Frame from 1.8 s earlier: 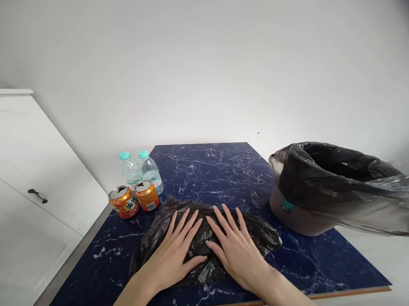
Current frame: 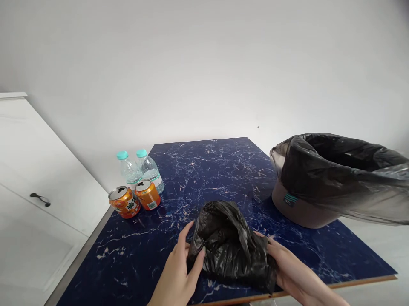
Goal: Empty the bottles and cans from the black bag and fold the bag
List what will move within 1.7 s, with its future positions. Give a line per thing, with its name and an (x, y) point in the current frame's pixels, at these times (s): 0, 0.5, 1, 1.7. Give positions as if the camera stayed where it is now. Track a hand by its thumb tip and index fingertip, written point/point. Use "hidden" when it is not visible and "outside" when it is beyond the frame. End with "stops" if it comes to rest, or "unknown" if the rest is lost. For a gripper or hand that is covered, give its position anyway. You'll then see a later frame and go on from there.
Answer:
black plastic bag: (230, 248) (228, 225) (221, 208) (229, 185)
left hand: (197, 250)/(192, 220) (214, 255)/(223, 227) (211, 229)/(212, 206) (211, 203)/(209, 193)
right hand: (251, 235)/(242, 230) (228, 265)/(224, 228) (215, 220)/(214, 208) (215, 184)/(218, 172)

